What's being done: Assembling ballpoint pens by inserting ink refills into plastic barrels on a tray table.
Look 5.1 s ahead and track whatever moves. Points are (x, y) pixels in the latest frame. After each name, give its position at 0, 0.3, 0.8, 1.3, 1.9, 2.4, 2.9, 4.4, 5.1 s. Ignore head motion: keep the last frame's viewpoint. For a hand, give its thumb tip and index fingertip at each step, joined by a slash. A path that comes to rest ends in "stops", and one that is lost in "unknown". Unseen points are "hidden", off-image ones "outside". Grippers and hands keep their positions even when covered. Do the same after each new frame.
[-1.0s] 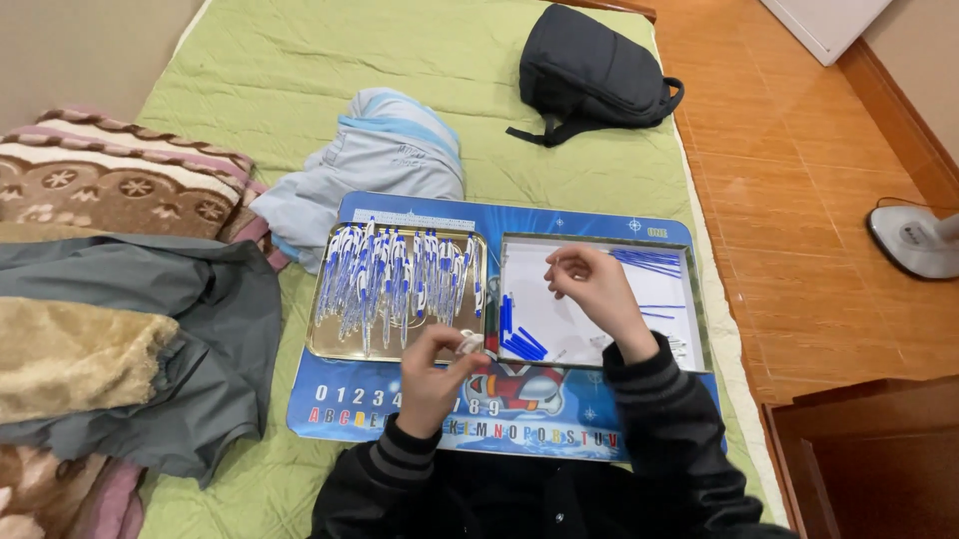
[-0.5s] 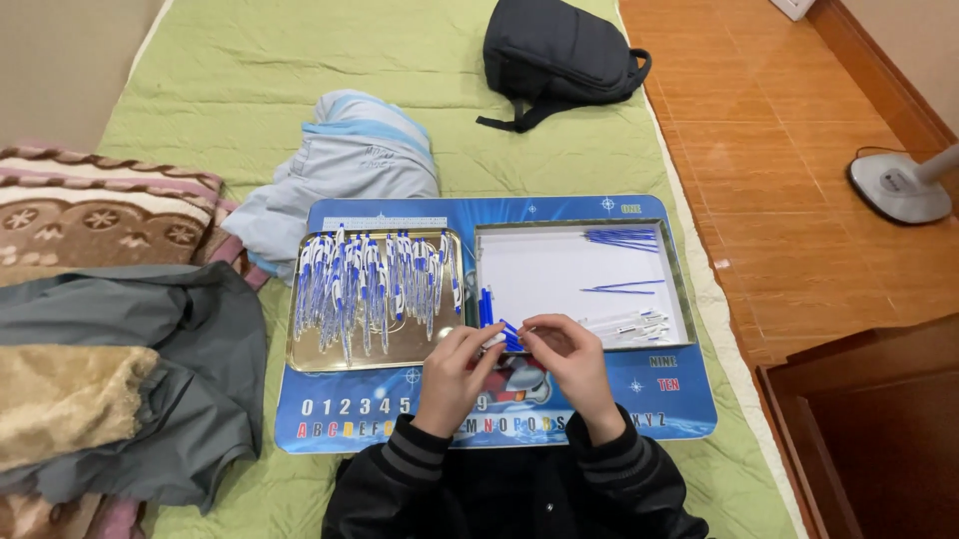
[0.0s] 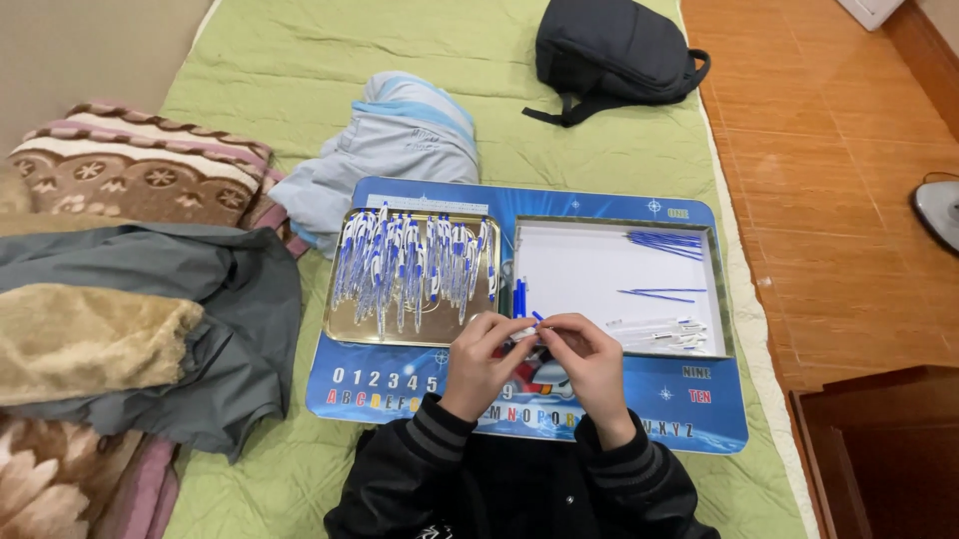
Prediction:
clear and white pen barrel: (520, 334) (508, 329) (497, 326) (502, 324) (500, 305) (503, 309) (487, 306) (502, 323) (502, 322)
blue ink refill: hidden hidden hidden hidden (607, 288) (579, 266) (533, 280) (527, 306) (527, 308)
left hand: (533, 339)/(536, 321) (523, 331)/(524, 316) (512, 327)/(511, 313) (515, 327)/(513, 314) (521, 301)/(524, 289) (526, 305)/(531, 294) (507, 300)/(510, 289) (523, 314)/(531, 303) (521, 316)/(525, 308)
right hand: (541, 333)/(539, 325) (528, 327)/(523, 322) (626, 250)/(631, 245) (649, 240)/(646, 239) (593, 271)/(590, 256) (547, 287)/(547, 271) (515, 296)/(506, 280) (544, 296)/(538, 280) (543, 300)/(541, 285)

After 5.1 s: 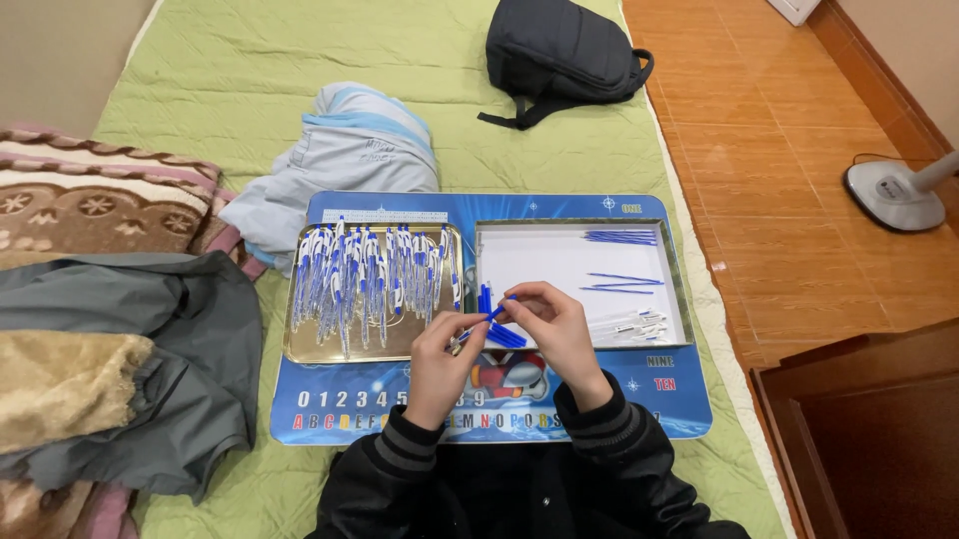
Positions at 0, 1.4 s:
right hand: (507, 307)/(504, 293) (501, 323)/(492, 316)

